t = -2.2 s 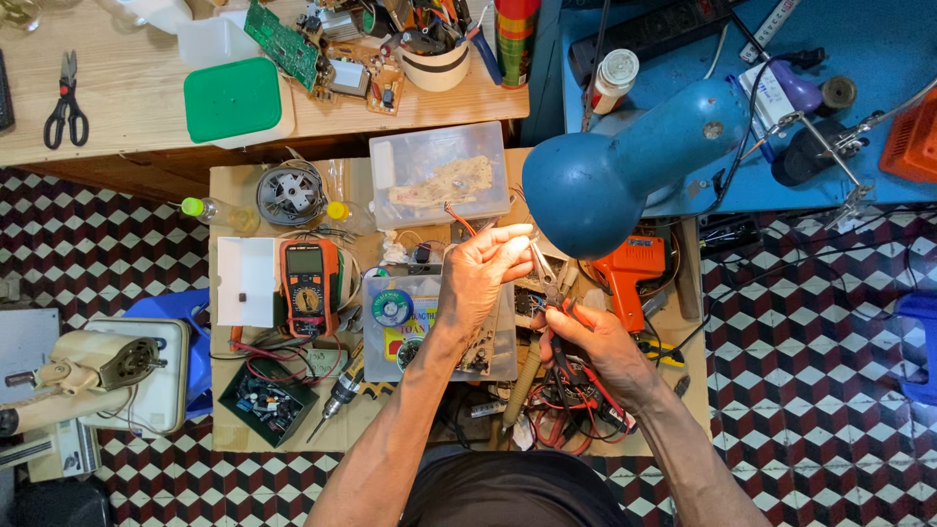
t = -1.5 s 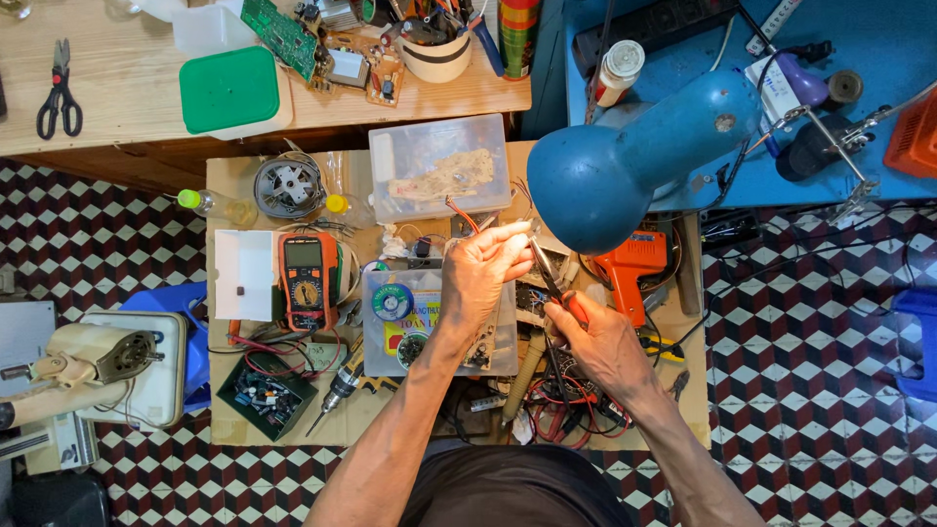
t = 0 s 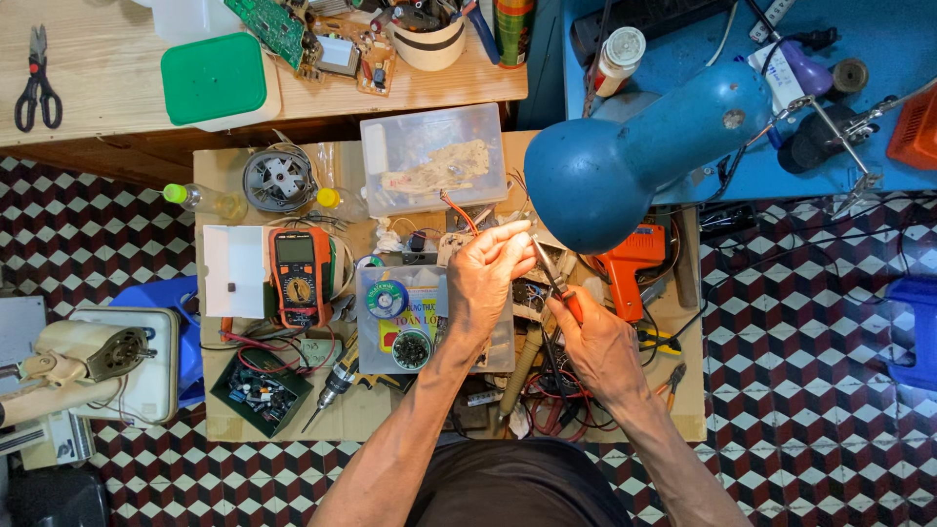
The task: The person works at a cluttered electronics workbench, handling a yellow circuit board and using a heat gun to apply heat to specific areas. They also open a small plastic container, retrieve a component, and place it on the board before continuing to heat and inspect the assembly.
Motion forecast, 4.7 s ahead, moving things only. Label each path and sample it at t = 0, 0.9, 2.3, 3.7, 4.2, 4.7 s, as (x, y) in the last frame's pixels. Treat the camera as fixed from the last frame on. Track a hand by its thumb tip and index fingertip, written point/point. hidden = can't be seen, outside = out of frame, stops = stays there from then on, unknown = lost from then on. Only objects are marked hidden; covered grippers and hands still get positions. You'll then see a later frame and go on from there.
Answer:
small clear hinged plastic container: (193, 15) (193, 15) (193, 15) (193, 15) outside outside
red-handled needle-nose pliers: (558, 287) (605, 374) hidden hidden hidden hidden
left hand: (521, 240)/(525, 225) (478, 309)/(488, 296) (323, 382)/(348, 388) (209, 52)/(147, 16) (244, 12)/outside (162, 5)/outside
right hand: (556, 306)/(560, 301) (595, 383)/(609, 380) (466, 370)/(469, 362) unknown

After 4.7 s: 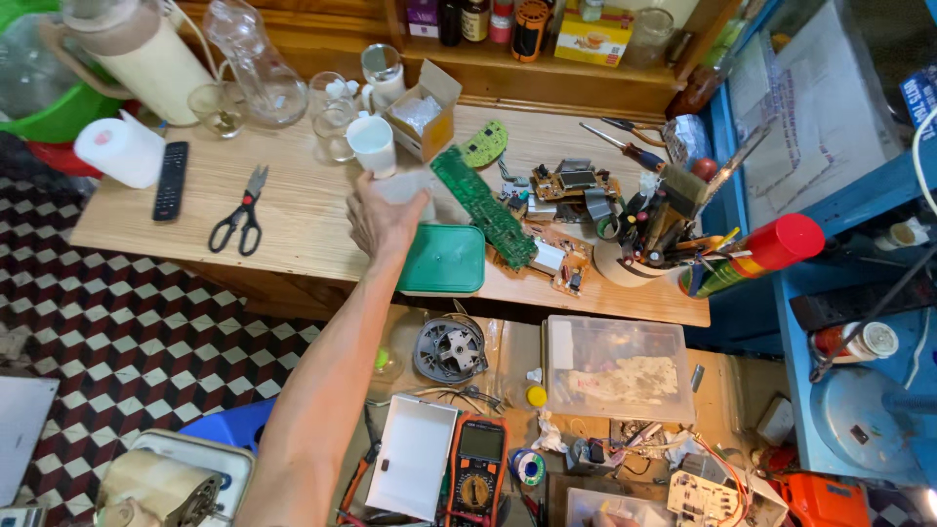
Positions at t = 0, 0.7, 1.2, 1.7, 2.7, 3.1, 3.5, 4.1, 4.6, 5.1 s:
small clear hinged plastic container: (403, 193) outside outside outside outside outside outside outside outside outside
white and green cardboard box: (413, 455) (413, 455) (413, 455) (413, 455) (413, 455) (413, 455) (413, 455) (413, 455) (368, 508) outside
left hand: (428, 208)/(376, 164) outside outside outside outside outside outside outside outside outside

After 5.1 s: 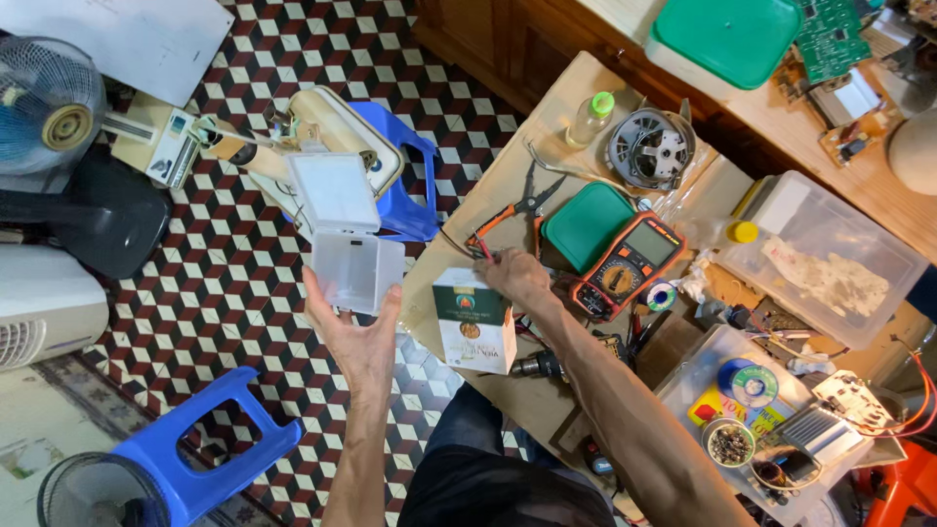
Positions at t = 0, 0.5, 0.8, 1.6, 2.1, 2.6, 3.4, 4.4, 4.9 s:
small clear hinged plastic container: (348, 249) (355, 269) (366, 280) (389, 276) (379, 304) (443, 306) (426, 301) (578, 184) (581, 182)
white and green cardboard box: (474, 319) (464, 320) (461, 326) (450, 327) (440, 345) (476, 336) (463, 321) stops
left hand: (396, 290)/(302, 267) (402, 311)/(314, 286) (408, 321)/(323, 294) (421, 317)/(350, 290) (418, 346)/(346, 318) (466, 356)/(399, 313) (451, 350)/(385, 306) (559, 239)/(533, 186) (558, 233)/(528, 173)
right hand: (475, 264)/(498, 266) (467, 318)/(503, 281) (479, 318)/(490, 298) (451, 360)/(488, 316) (442, 384)/(459, 340) (486, 370)/(493, 331) (456, 343)/(483, 307) (565, 429)/(575, 413) (642, 483)/(650, 462)

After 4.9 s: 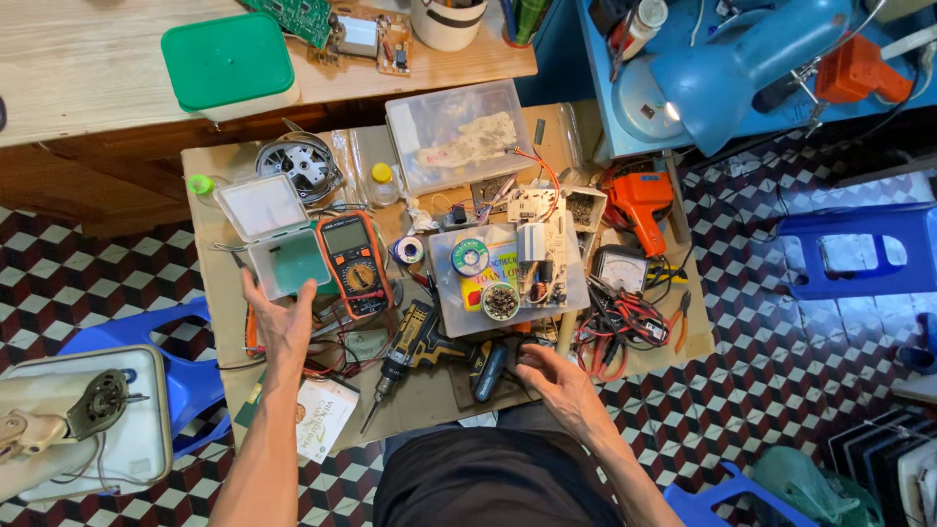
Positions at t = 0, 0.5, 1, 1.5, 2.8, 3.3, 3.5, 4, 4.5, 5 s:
yellow circuit board with wires: (542, 246) (542, 246) (566, 241) (594, 228) (602, 236) (596, 240) (609, 233) (616, 223) (610, 223) (569, 218)
left hand: (308, 285)/(243, 272) (543, 279)/(513, 251) (559, 242)/(533, 213) (602, 232)/(566, 203) (622, 244)/(588, 220) (609, 245)/(586, 233) (618, 245)/(580, 220) (626, 241)/(621, 227) (614, 240)/(608, 225) (577, 239)/(570, 231)
right hand: (524, 369)/(525, 347) (619, 295)/(605, 319) (664, 278)/(647, 290) (622, 231)/(599, 221) (618, 239)/(604, 214) (623, 241)/(603, 229) (623, 240)/(607, 225) (627, 236)/(618, 218) (622, 239)/(617, 220) (605, 256)/(587, 222)

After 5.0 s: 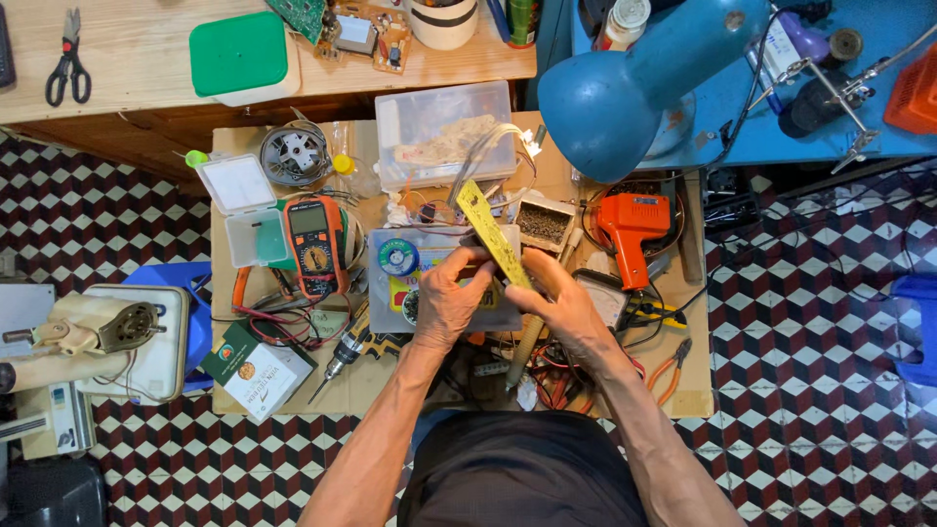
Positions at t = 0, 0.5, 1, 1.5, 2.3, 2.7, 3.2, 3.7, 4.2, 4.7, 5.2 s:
yellow circuit board with wires: (495, 242) (483, 239) (519, 219) (525, 213) (526, 212) (530, 213) (528, 216) (526, 219) (528, 220) (535, 217) (542, 226)
left hand: (490, 265)/(486, 256) (474, 260)/(476, 252) (502, 243)/(506, 233) (510, 237)/(514, 225) (513, 234)/(517, 223) (520, 234)/(522, 225) (526, 231)/(520, 224) (523, 225)/(519, 220) (520, 227)/(519, 219) (555, 267)/(547, 234) (562, 283)/(541, 234)
right hand: (513, 288)/(525, 250) (484, 298)/(521, 241) (514, 281)/(561, 222) (521, 275)/(562, 222) (519, 273)/(544, 222) (524, 269)/(539, 223) (560, 253)/(538, 226) (562, 253)/(538, 227) (567, 259)/(544, 235) (587, 264)/(558, 255) (582, 254)/(546, 246)

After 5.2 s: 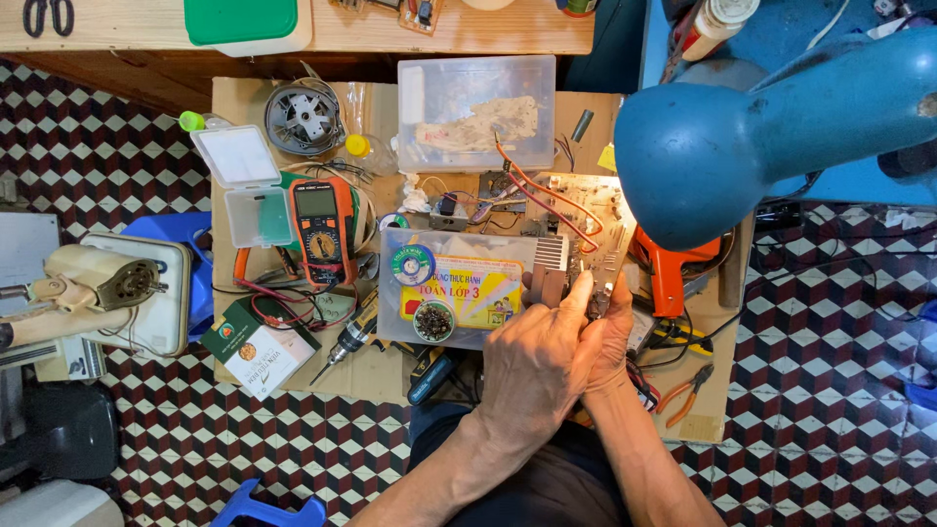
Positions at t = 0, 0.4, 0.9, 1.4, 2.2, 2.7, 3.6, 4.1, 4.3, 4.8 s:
yellow circuit board with wires: (583, 246) (577, 246) (556, 241) (554, 241) (543, 249) (534, 251) (505, 263) (519, 254) (535, 241) (568, 224)
left hand: (603, 331)/(585, 271) (596, 327)/(577, 269) (581, 316)/(563, 267) (564, 302)/(550, 263) (527, 277)/(536, 266) (518, 279)/(526, 268) (496, 287)/(501, 280) (504, 279)/(511, 272) (520, 270)/(526, 262) (548, 244)/(556, 239)
right hand: (622, 274)/(581, 259) (617, 285)/(566, 264) (601, 277)/(571, 260) (605, 281)/(561, 261) (535, 319)/(584, 261) (522, 323)/(581, 273) (495, 326)/(545, 279) (502, 318)/(556, 271) (518, 308)/(575, 264) (552, 281)/(607, 244)

